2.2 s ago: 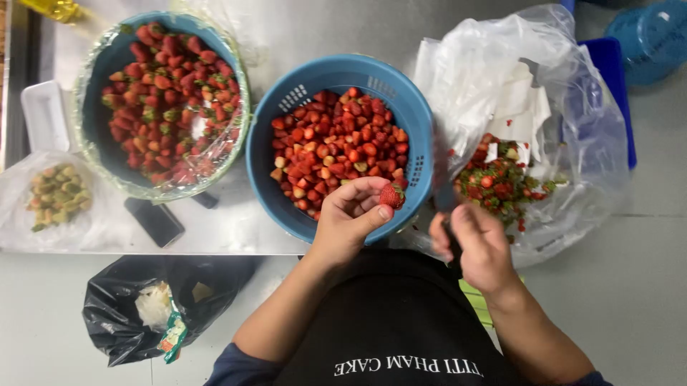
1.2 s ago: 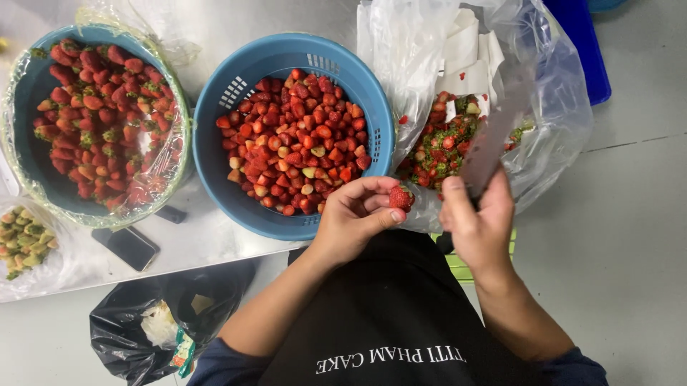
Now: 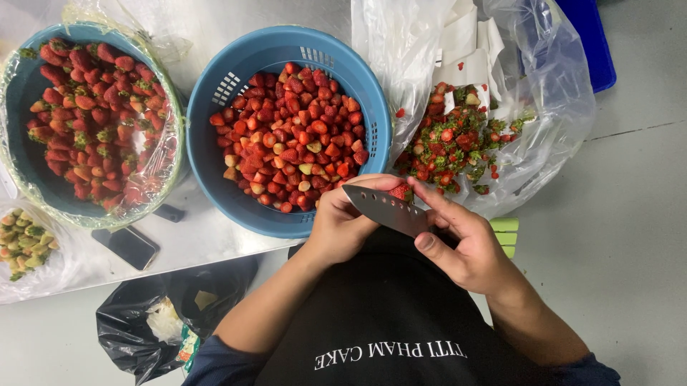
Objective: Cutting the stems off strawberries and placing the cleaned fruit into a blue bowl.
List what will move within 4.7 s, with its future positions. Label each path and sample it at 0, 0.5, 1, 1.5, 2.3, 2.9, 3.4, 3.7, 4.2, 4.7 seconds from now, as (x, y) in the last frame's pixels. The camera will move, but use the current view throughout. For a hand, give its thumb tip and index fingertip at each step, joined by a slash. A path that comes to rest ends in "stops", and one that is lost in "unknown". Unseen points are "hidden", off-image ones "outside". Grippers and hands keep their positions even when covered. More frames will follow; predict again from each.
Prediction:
perforated knife with black handle: (404, 217) (396, 217) (444, 195) (459, 161) (491, 155) (406, 218) (398, 217) (402, 189) (459, 157) (396, 198)
strawberry: (400, 192) (408, 204) (388, 189) (390, 187) (411, 195) (403, 188) (402, 196) (396, 198) (385, 182) (380, 183)
left hand: (390, 211)/(393, 185) (395, 213)/(397, 203) (383, 202)/(386, 174) (383, 199)/(386, 178) (398, 209)/(400, 173) (393, 210)/(395, 175) (394, 220)/(392, 199) (393, 210)/(394, 187) (370, 193)/(374, 171) (373, 198)/(372, 169)
right hand: (417, 242)/(415, 183) (412, 245)/(413, 195) (446, 215)/(436, 176) (445, 211)/(473, 150) (427, 197)/(466, 144) (423, 239)/(433, 175) (407, 243)/(415, 184) (423, 221)/(412, 178) (470, 172)/(458, 186) (403, 226)/(403, 173)

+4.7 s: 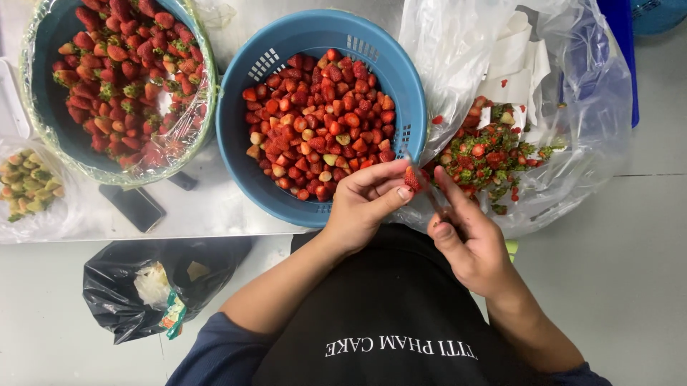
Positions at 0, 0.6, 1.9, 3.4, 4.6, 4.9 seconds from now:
perforated knife with black handle: (432, 197) (421, 193) (506, 143) (374, 204) (376, 235) (387, 209)
strawberry: (413, 179) (430, 183) hidden hidden hidden hidden
strawberry: hidden hidden hidden (359, 195) (369, 208) (379, 216)
left hand: (404, 193)/(407, 164) (413, 202)/(421, 182) (141, 119)/(126, 116) (359, 215)/(351, 190) (361, 223)/(353, 210) (371, 235)/(372, 229)
right hand: (435, 227)/(442, 173) (427, 222)/(441, 176) (510, 171)/(509, 155) (399, 236)/(370, 184) (393, 262)/(381, 196) (403, 247)/(383, 198)

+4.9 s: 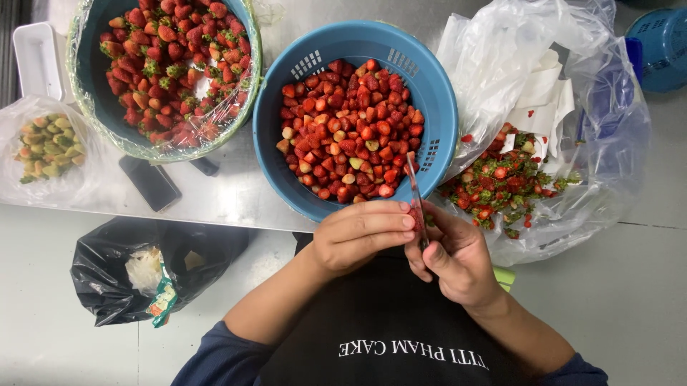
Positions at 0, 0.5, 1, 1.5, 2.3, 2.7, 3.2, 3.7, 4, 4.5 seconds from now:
perforated knife with black handle: (419, 214) (527, 180) (507, 175) (482, 169) (434, 170) (410, 166) (387, 185) (374, 218) (393, 216) (381, 221)
strawberry: (414, 219) (383, 172) hidden hidden hidden hidden hidden hidden hidden hidden
strawberry: hidden hidden hidden hidden hidden hidden (201, 115) (371, 200) (376, 204) (382, 204)
left hand: (402, 237)/(407, 230) (363, 167)/(387, 170) (249, 121)/(243, 99) (173, 105)/(167, 103) (157, 90)/(149, 87) (175, 105)/(157, 98) (212, 128)/(192, 105) (366, 217)/(359, 190) (369, 219)/(366, 199) (373, 229)/(369, 201)
right hand: (432, 252)/(414, 204) (539, 194)/(507, 205) (512, 192)/(495, 193) (488, 182)/(472, 166) (444, 204)/(442, 170) (417, 192)/(403, 168) (405, 205)/(387, 177) (398, 250)/(386, 183) (414, 247)/(389, 193) (409, 256)/(390, 197)

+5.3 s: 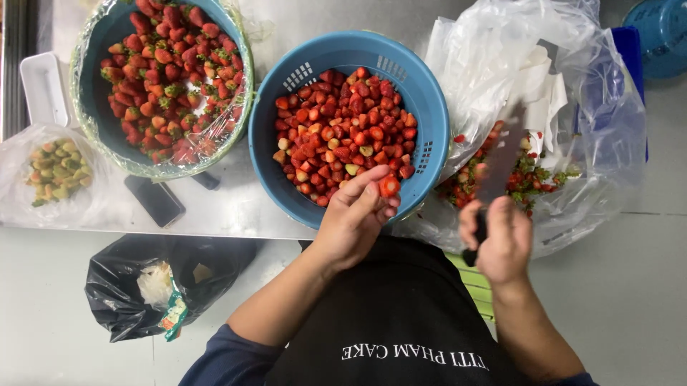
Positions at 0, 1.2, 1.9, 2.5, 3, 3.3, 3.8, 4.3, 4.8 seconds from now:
perforated knife with black handle: (495, 177) (410, 217) (500, 179) (486, 196) (411, 226) (411, 218) (518, 180) (434, 224) (408, 230)
strawberry: (389, 187) (407, 194) (405, 191) (415, 200) (416, 205) (427, 207) (397, 204) (400, 199) (409, 205)
left hand: (372, 186)/(385, 170) (400, 205)/(404, 185) (407, 208)/(405, 173) (407, 213)/(412, 180) (405, 221)/(410, 202) (406, 222)/(416, 203) (382, 207)/(394, 177) (397, 213)/(404, 182) (398, 215)/(400, 187)
right hand: (492, 203)/(467, 193) (420, 249)/(419, 190) (508, 194)/(507, 163) (493, 217)/(496, 178) (421, 257)/(425, 203) (419, 240)/(434, 197) (515, 204)/(526, 173) (451, 246)/(462, 195) (414, 256)/(425, 201)

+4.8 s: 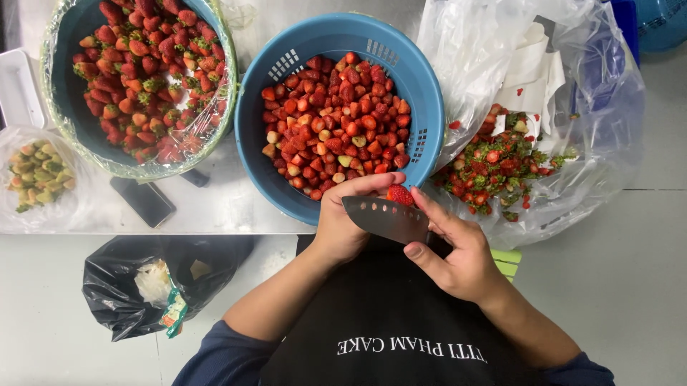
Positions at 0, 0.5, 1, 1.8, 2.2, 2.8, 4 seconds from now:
perforated knife with black handle: (399, 222) (395, 222) (402, 212) (517, 175) (475, 167) hidden (399, 173)
strawberry: (399, 196) (400, 202) (417, 204) hidden hidden hidden hidden
strawberry: hidden hidden hidden hidden hidden (342, 173) (376, 195)
left hand: (389, 207)/(390, 178) (389, 213)/(393, 187) (396, 213)/(399, 174) (157, 121)/(147, 98) (168, 106)/(147, 101) (326, 178)/(326, 150) (382, 212)/(377, 193)
right hand: (406, 248)/(415, 191) (405, 249)/(411, 204) (411, 239)/(419, 193) (509, 185)/(522, 160) (479, 191)/(477, 168) (395, 224)/(382, 167) (419, 221)/(394, 182)

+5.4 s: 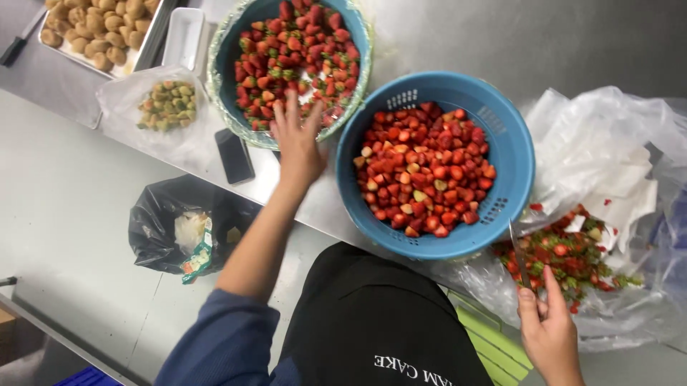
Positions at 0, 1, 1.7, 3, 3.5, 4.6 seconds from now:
perforated knife with black handle: (524, 273) (428, 194) (392, 156) (372, 211) (443, 193) (424, 214)
strawberry: hidden hidden (310, 60) (385, 193) (397, 203) (409, 187)
left hand: (322, 141)/(320, 103) (305, 70)/(307, 53) (307, 62)/(307, 50) (373, 201)/(377, 185) (390, 207)/(389, 197) (403, 204)/(418, 166)
right hand: (522, 296)/(548, 272) (423, 218)/(450, 188) (388, 183)/(408, 156) (372, 235)/(398, 188) (429, 219)/(433, 189) (427, 236)/(467, 194)

